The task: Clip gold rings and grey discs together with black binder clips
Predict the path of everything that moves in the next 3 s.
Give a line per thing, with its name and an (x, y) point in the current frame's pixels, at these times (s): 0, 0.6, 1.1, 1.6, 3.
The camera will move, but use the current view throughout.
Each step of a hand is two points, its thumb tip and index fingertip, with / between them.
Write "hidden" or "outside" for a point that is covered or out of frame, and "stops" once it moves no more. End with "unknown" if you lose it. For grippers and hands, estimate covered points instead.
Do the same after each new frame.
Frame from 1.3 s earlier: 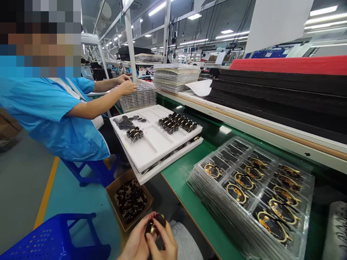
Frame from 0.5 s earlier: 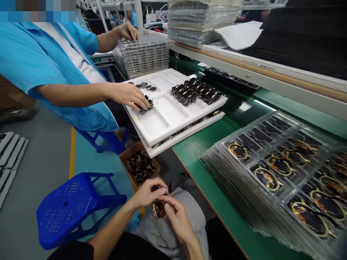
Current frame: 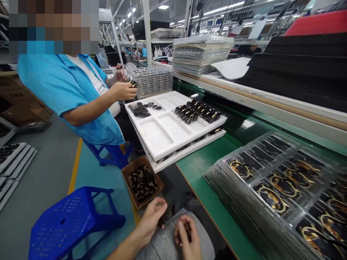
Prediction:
gold ring with grey disc: (185, 233) (163, 226) (138, 234) (180, 241) (265, 145)
gold ring with grey disc: (162, 219) (151, 227) (157, 228) (164, 230) (248, 157)
left hand: (168, 203)/(166, 204) (154, 209)/(156, 211) unknown
right hand: (179, 220)/(177, 218) (157, 225)/(156, 211) (135, 222)/(134, 223) (171, 229)/(172, 228) (269, 151)/(266, 149)

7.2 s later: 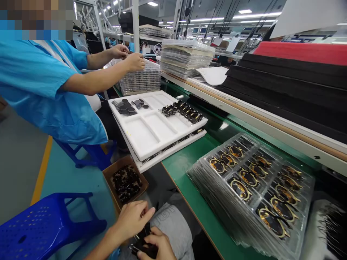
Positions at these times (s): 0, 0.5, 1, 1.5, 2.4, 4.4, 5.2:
gold ring with grey disc: (143, 242) (148, 239) (152, 230) (151, 232) (160, 211) outside outside
gold ring with grey disc: hidden hidden hidden hidden (153, 210) hidden outside
black binder clip: (145, 226) (134, 196) hidden hidden hidden hidden hidden
left hand: (153, 206)/(144, 217) (135, 183)/(134, 190) (153, 211)/(145, 221) (147, 199)/(145, 218) (144, 196)/(148, 210) unknown

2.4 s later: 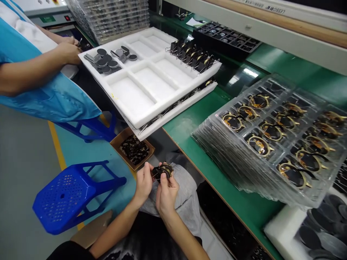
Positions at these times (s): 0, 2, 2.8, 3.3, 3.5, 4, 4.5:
gold ring with grey disc: (164, 172) (94, 244) (113, 246) (248, 157) (329, 104) (270, 81) (283, 80)
gold ring with grey disc: (157, 173) hidden outside (252, 120) (290, 77) (270, 83) (267, 89)
right hand: (162, 173)/(161, 166) (92, 236)/(83, 241) (105, 253)/(102, 246) unknown

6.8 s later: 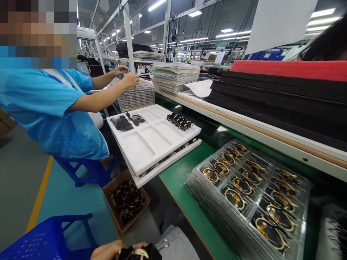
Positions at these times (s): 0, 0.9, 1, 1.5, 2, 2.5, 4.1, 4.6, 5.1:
gold ring and grey disc set: hidden (141, 222) (140, 243) (153, 220) (151, 224) (155, 228) (294, 188) (272, 157) (272, 162)
black binder clip: hidden hidden (135, 220) (123, 193) hidden hidden hidden hidden hidden
black binder clip: hidden hidden hidden (154, 210) (146, 217) (127, 189) hidden hidden hidden

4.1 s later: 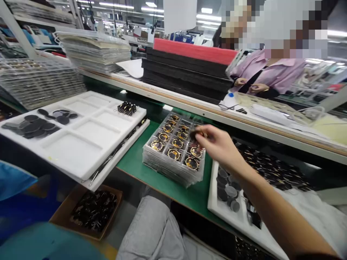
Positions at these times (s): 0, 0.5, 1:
gold ring and grey disc set: (196, 135) (191, 120) (189, 124)
right hand: (196, 135)/(194, 133) (190, 118)/(189, 121) (188, 131)/(188, 123)

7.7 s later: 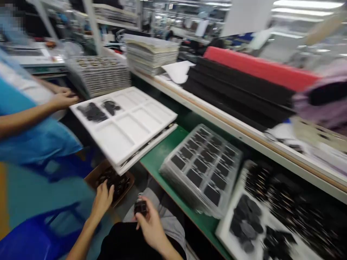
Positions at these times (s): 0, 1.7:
clipped gold ring and disc set: (141, 208) (170, 222)
left hand: (117, 184)/(112, 181) (149, 191)/(147, 196)
right hand: (137, 214)/(140, 197) (180, 218)/(168, 209)

